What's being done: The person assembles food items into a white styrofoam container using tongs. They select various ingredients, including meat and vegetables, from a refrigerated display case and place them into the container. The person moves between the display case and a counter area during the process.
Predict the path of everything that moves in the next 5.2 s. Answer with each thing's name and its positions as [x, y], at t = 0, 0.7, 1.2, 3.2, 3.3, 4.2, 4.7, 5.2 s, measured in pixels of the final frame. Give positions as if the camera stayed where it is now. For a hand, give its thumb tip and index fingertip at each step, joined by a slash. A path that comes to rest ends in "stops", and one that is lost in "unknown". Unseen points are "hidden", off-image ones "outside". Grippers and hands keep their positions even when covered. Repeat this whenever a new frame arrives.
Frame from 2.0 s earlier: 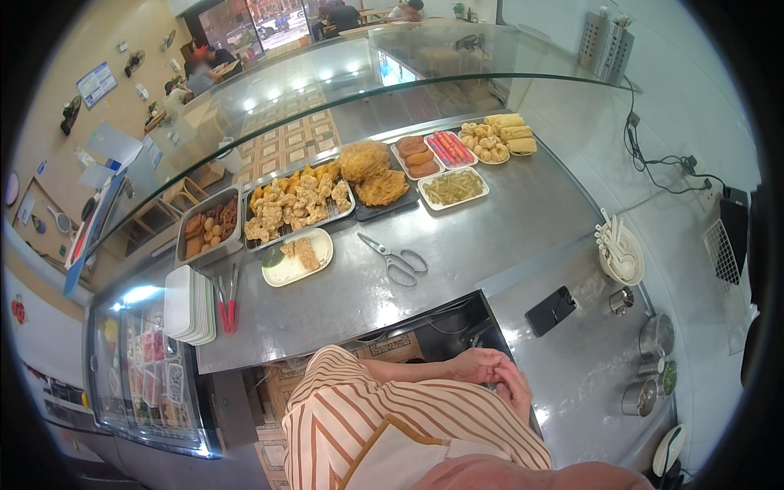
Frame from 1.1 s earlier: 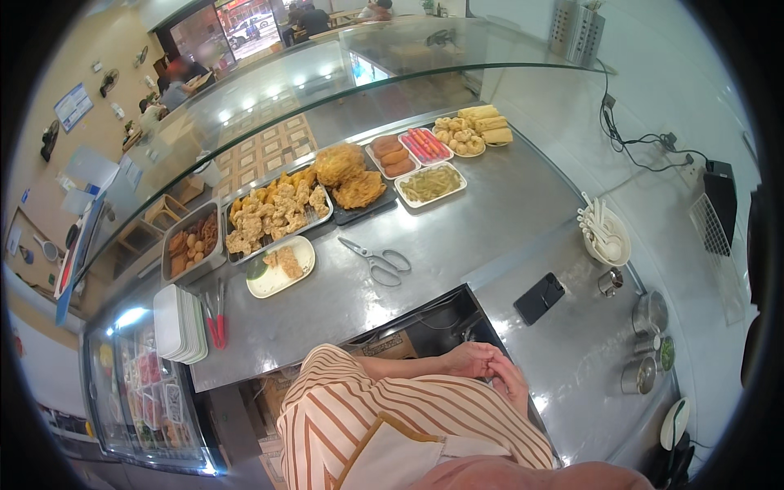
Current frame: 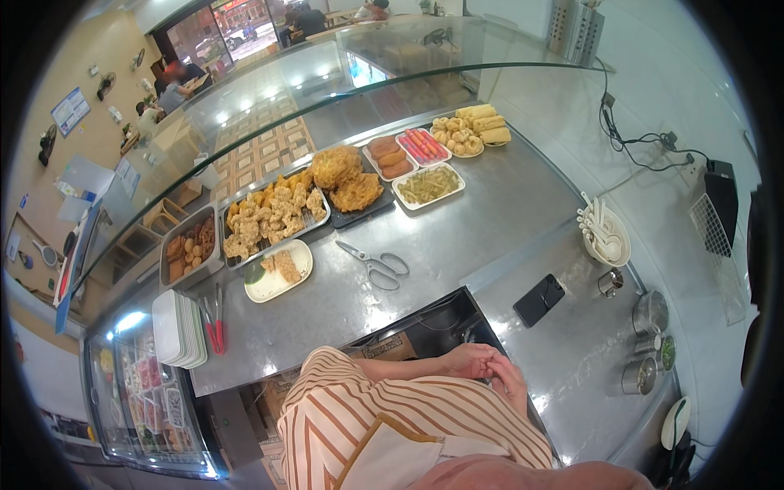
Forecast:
white rectangular tray: [165, 325] [165, 325] [165, 325] [165, 325] [165, 325] [202, 405] outside outside
sliding glass lid of the display case: [159, 393] [159, 393] [159, 393] [159, 393] [159, 393] [138, 435] [163, 430] [165, 419]
left hand: [493, 350]/[499, 355] [470, 373]/[481, 380] [528, 443]/[529, 450] outside outside [184, 470]/[179, 463] [184, 401]/[175, 387] [171, 385]/[168, 378]
right hand: [497, 380]/[492, 364] [472, 400]/[468, 387] [514, 473]/[523, 461] [183, 461]/[183, 458] [169, 387]/[179, 384] [235, 442]/[236, 438] outside outside

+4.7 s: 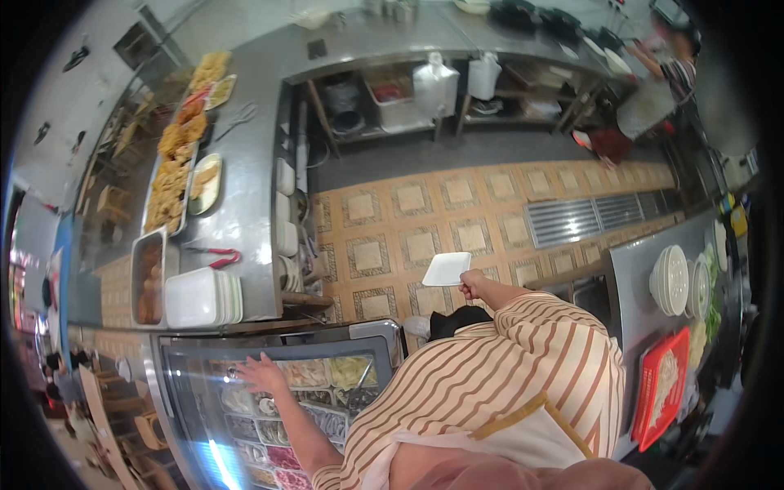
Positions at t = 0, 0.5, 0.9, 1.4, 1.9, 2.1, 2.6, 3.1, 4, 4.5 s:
white rectangular tray: [447, 269] [449, 265] [453, 285] [457, 302] [438, 283] [430, 260] [298, 387] outside [340, 446] [341, 449]
sliding glass lid of the display case: [288, 414] [277, 407] [271, 420] outside outside outside outside stops
left hand: [262, 357]/[244, 360] [246, 378]/[237, 374] [251, 403]/[240, 403] [281, 466]/[264, 468] outside outside [349, 457]/[337, 443] outside/[438, 489] [353, 448]/[350, 437] [351, 450]/[342, 440]
right hand: [459, 282]/[458, 281] [465, 279]/[463, 282] [467, 293]/[464, 296] [479, 297]/[476, 300] [458, 278]/[455, 276] [453, 257]/[454, 262] [359, 359]/[352, 357] [374, 386]/[371, 382] [364, 421]/[360, 417] [350, 429]/[353, 427]

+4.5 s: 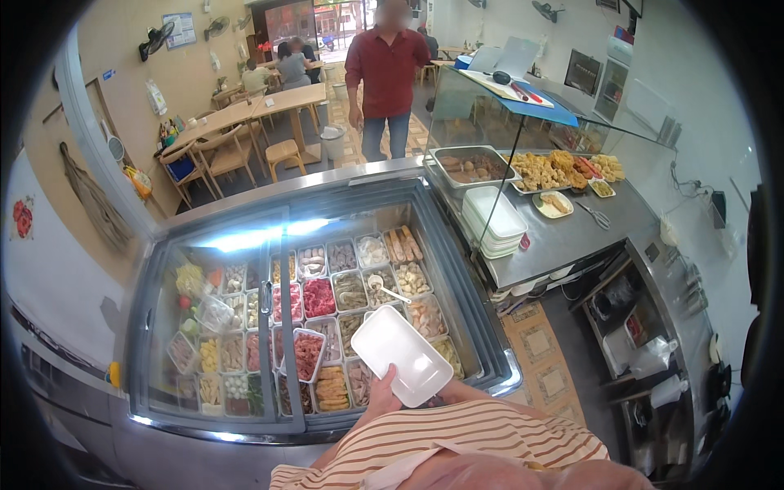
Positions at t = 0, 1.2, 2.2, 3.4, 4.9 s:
white rectangular tray: [401, 355] [387, 370] [388, 370] [388, 374] [396, 372]
left hand: [393, 365]/[396, 356] [386, 384]/[386, 374] [383, 381]/[386, 375] [382, 384]/[384, 379] [388, 384]/[390, 376]
right hand: [405, 363]/[399, 366] [428, 374]/[440, 368] [427, 374]/[439, 369] [421, 374]/[433, 371] [429, 372]/[438, 371]

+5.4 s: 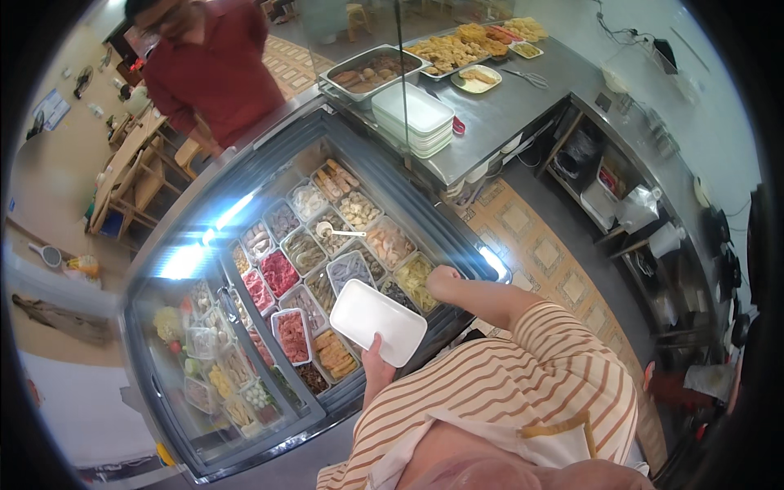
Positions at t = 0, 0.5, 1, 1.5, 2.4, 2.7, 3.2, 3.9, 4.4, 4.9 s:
white rectangular tray: [377, 322] [416, 269] [510, 146] [480, 108] [480, 108] [480, 108] [458, 110] [450, 103] [450, 104] [444, 94]
red-handled tongs: [457, 124] [457, 124] [457, 124] [441, 105] [470, 62] [428, 40] hidden hidden hidden hidden
left hand: [379, 335]/[378, 325] [402, 294]/[392, 287] [491, 162]/[485, 161] [460, 129]/[452, 125] [487, 94]/[470, 90] [480, 142]/[464, 146] [465, 140]/[460, 141] [453, 131]/[449, 131] [454, 130]/[449, 129] [447, 121]/[443, 120]
right hand: [445, 293]/[444, 288] [440, 275]/[436, 273] [548, 208]/[544, 208] [526, 134]/[522, 134] [469, 73]/[465, 80] [436, 46]/[432, 45] [420, 45]/[418, 45] [418, 43]/[416, 43] [419, 39]/[414, 41] [428, 19]/[422, 19]

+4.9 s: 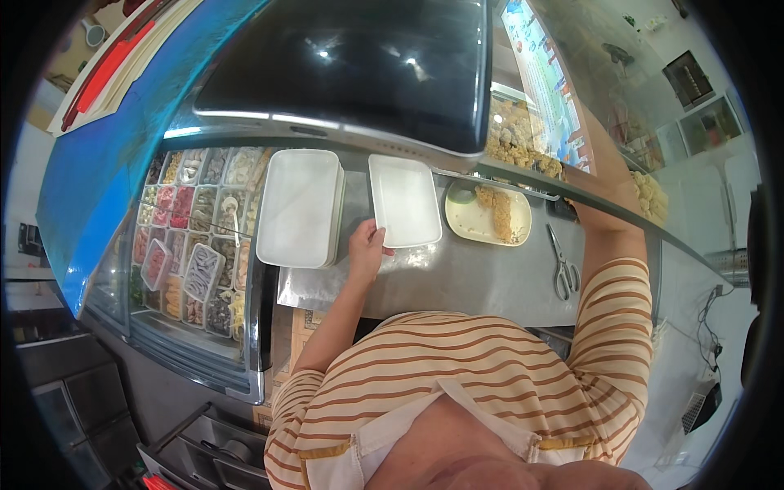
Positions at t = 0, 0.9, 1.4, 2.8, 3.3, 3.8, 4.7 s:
white rectangular tray: [405, 201] [405, 196] [401, 207] [396, 233] stops
white rectangular tray: [299, 207] [299, 207] [299, 207] [298, 203] [272, 230] [313, 396] [199, 426]
red-handled tongs: hidden hidden [441, 122] [467, 266] [473, 275] stops
left hand: [381, 230]/[384, 222] [382, 226]/[385, 218] [375, 237]/[378, 228] [258, 233]/[249, 241] [228, 270]/[229, 266] [343, 409]/[330, 391] [211, 431]/[215, 427]
right hand: [491, 81]/[485, 74] [487, 76]/[483, 72] [500, 112]/[492, 106] [479, 287]/[492, 262] [506, 280]/[521, 260] [429, 306]/[422, 302] [243, 320]/[246, 316]

